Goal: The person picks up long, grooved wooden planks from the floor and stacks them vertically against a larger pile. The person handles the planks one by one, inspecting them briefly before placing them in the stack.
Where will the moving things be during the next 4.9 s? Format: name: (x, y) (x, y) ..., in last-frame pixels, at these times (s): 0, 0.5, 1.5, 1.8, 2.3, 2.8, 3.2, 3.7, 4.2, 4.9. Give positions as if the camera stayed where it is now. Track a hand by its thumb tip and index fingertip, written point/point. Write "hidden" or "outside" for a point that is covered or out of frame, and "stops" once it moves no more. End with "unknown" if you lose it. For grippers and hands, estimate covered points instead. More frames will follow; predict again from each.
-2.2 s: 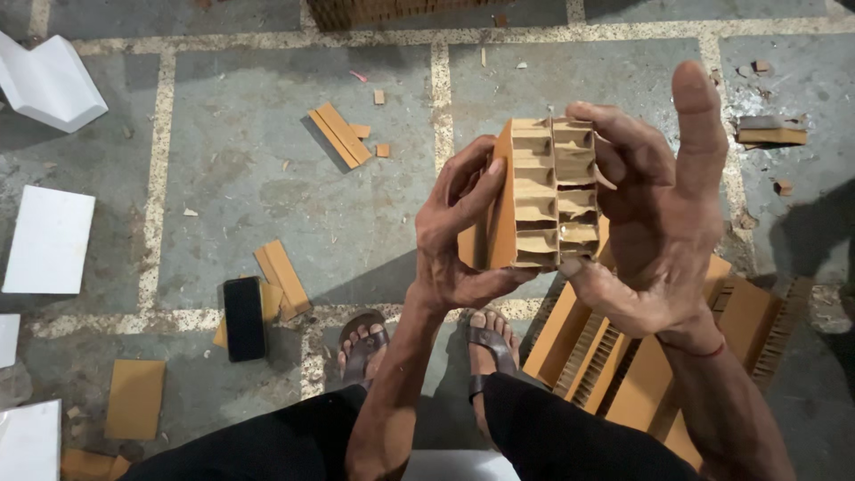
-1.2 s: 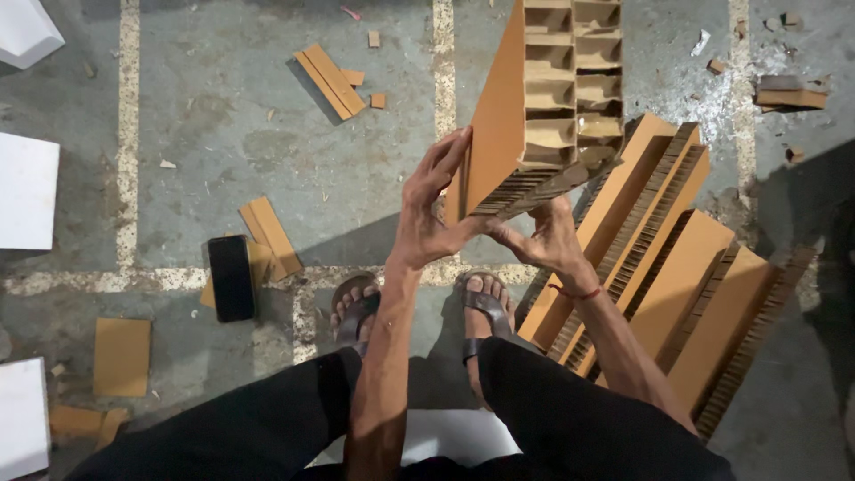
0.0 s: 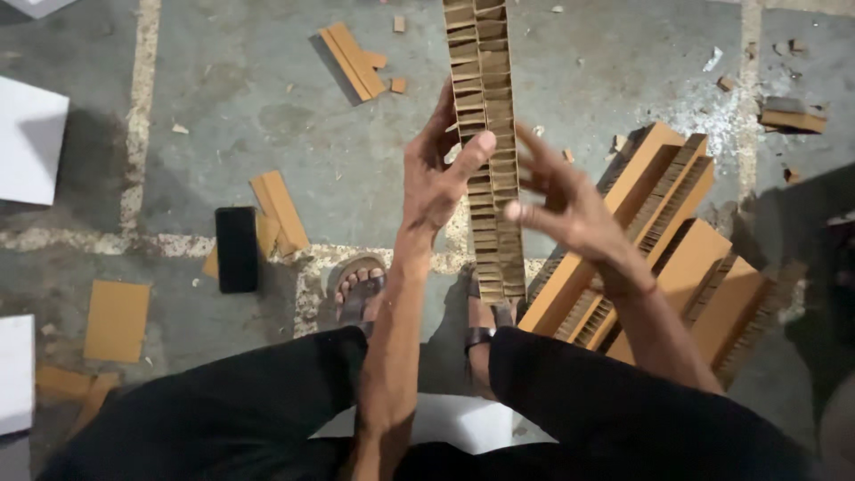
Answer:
double-layer honeycomb cardboard plank: (486, 127) (485, 141) (494, 162) (492, 143) (513, 98) (526, 107) stops
left hand: (488, 139)/(451, 75) (486, 142)/(458, 93) (491, 150)/(466, 111) (492, 149)/(473, 111) (524, 126)/(462, 75) (525, 136)/(488, 94) (526, 140)/(495, 99) (527, 142)/(499, 99) (527, 148)/(498, 103) (529, 144)/(498, 107)
right hand: (508, 209)/(519, 124) (501, 238)/(518, 157) (504, 238)/(517, 163) (501, 240)/(521, 159) (504, 263)/(542, 210) (503, 266)/(543, 215) stops

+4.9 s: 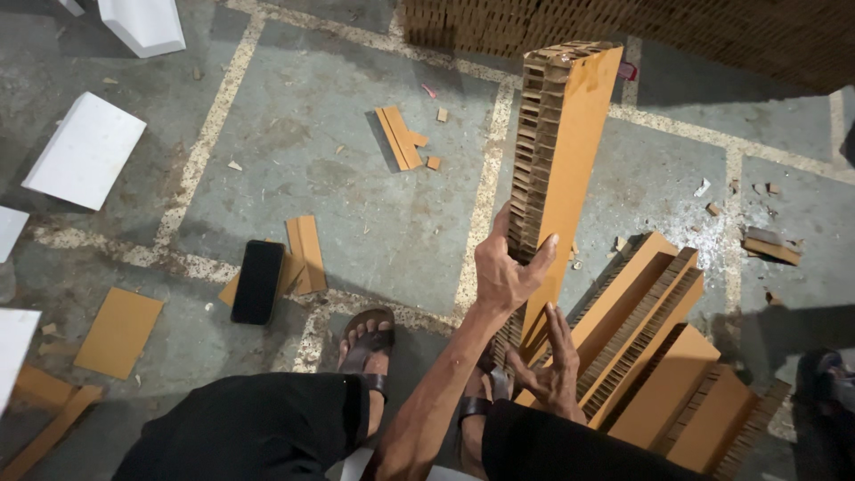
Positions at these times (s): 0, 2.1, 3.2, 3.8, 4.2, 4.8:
double-layer honeycomb cardboard plank: (548, 211) (512, 254) (544, 260) (540, 259) (527, 249) (552, 269)
right hand: (510, 349)/(550, 306) (587, 361)/(573, 353) (617, 401)/(605, 387) (617, 401)/(601, 386) (619, 395)/(599, 379) (620, 415)/(609, 395)

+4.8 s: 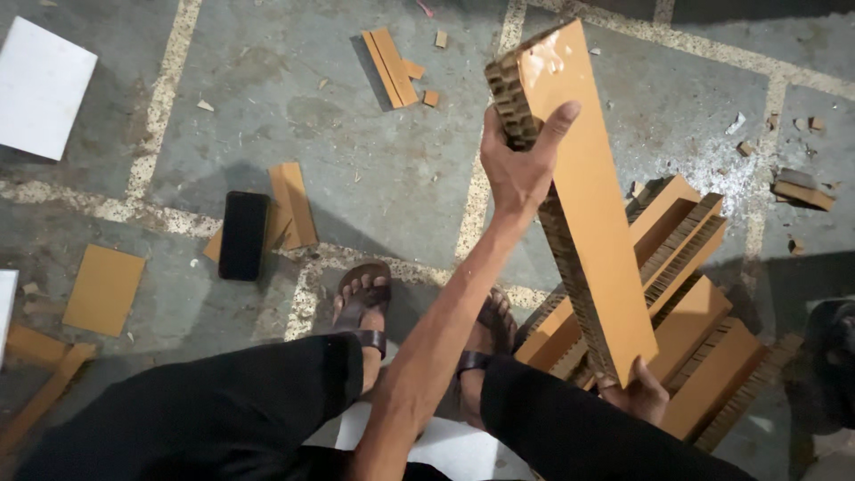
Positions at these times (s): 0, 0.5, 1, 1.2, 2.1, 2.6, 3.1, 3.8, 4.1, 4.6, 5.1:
double-layer honeycomb cardboard plank: (583, 211) (597, 236) (630, 262) (644, 271) (634, 268) (634, 268) (620, 265) (630, 272) (631, 275) (626, 273) (623, 274)
left hand: (570, 112)/(535, 104) (591, 153)/(553, 125) (637, 246)/(599, 194) (653, 267)/(611, 213) (638, 257)/(602, 212) (631, 248)/(602, 218) (618, 238)/(579, 211) (638, 261)/(617, 241) (637, 269)/(627, 257) (633, 260)/(622, 256) (629, 253)/(620, 246)
right hand: (638, 359)/(627, 336) (653, 375)/(640, 356) (660, 376)/(650, 354) (662, 378)/(656, 353) (658, 378)/(653, 355) (660, 384)/(652, 360) (670, 373)/(654, 354) (665, 365)/(652, 351) (659, 371)/(641, 357) (657, 373)/(645, 363) (647, 369)/(635, 363)

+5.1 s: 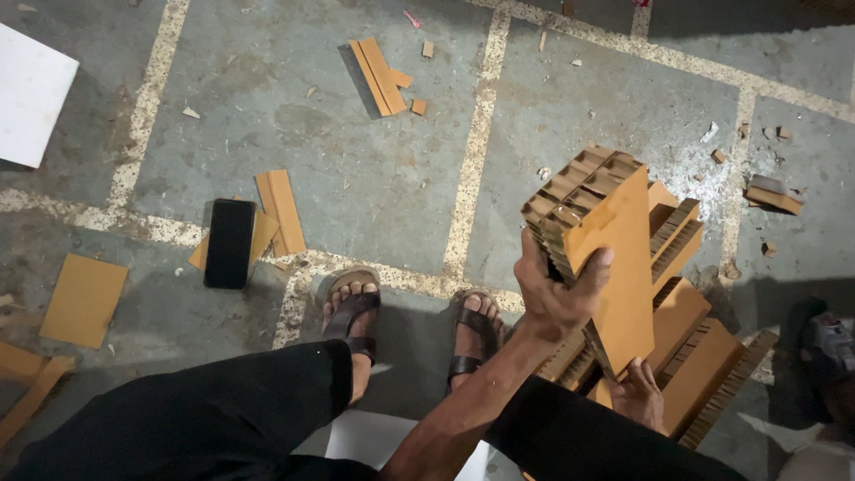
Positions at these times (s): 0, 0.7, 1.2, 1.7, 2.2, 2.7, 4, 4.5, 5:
double-layer honeycomb cardboard plank: (604, 267) (546, 225) (529, 222) (522, 209) (494, 198) (476, 198) (463, 189) (467, 185) (464, 180)
left hand: (610, 244)/(602, 238) (442, 119)/(431, 120) (452, 148)/(447, 149) (441, 137)/(438, 135) (457, 117)/(398, 108) (469, 124)/(420, 111) (461, 145)/(422, 139) (468, 145)/(428, 130) (469, 147)/(425, 138)
right hand: (628, 360)/(617, 354) (720, 345)/(693, 320) (683, 309)/(657, 310) (683, 310)/(658, 302) (604, 301)/(574, 292) (580, 306)/(532, 304) (535, 296)/(546, 272) (525, 299)/(542, 276) (526, 301)/(543, 277)

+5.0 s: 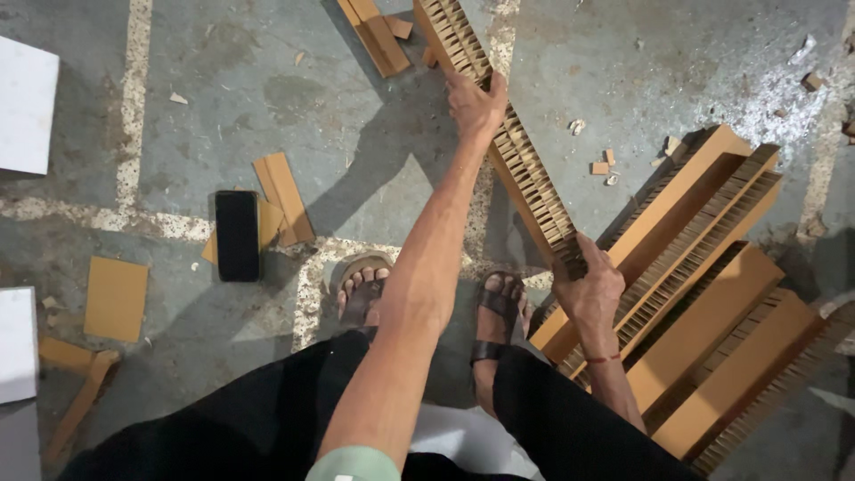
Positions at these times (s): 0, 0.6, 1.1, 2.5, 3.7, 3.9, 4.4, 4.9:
double-layer honeycomb cardboard plank: (492, 118) (513, 121) (512, 128) (575, 155) (573, 156) (574, 147) (592, 157) (595, 152)
left hand: (500, 74)/(448, 66) (520, 71)/(477, 67) (522, 71)/(471, 65) (578, 127)/(536, 104) (576, 120)/(538, 99) (571, 114)/(517, 91) (590, 130)/(541, 90) (572, 115)/(536, 86)
right hand: (559, 259)/(581, 232) (559, 259)/(582, 237) (553, 260)/(581, 237) (653, 313)/(634, 293) (653, 313)/(636, 292) (651, 307)/(633, 290) (684, 297)/(653, 265) (660, 309)/(637, 286)

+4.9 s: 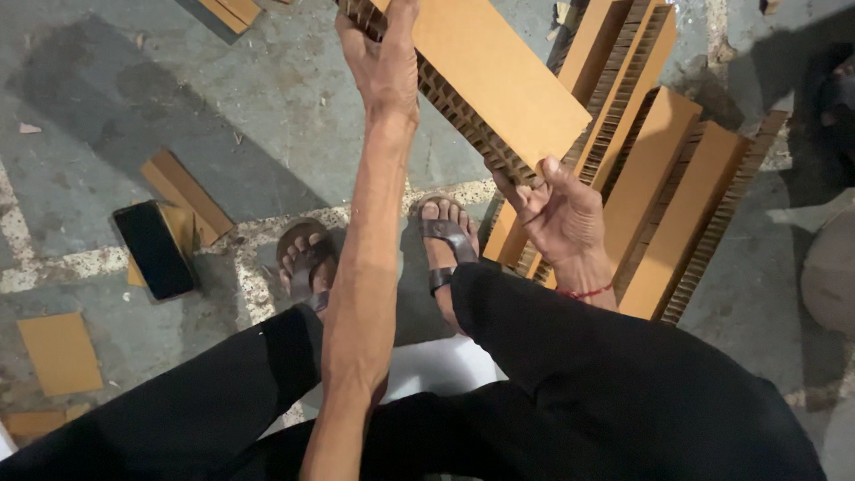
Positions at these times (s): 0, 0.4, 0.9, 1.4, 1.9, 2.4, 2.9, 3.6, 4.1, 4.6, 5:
double-layer honeycomb cardboard plank: (441, 33) (439, 39) (433, 13) outside (465, 37) (464, 41) (464, 43) (467, 45) (401, 56) (424, 35) (405, 43)
left hand: (406, 3)/outside (406, 4)/outside (430, 5)/outside outside outside outside outside outside outside outside outside
right hand: (552, 165)/(529, 155) (547, 169)/(524, 149) (564, 154)/(535, 147) (578, 193)/(558, 175) (586, 207)/(576, 190) (584, 210)/(562, 195) (583, 212)/(560, 202) (589, 212)/(562, 207) (595, 210)/(574, 205) (566, 162)/(561, 173) (543, 169)/(535, 169)

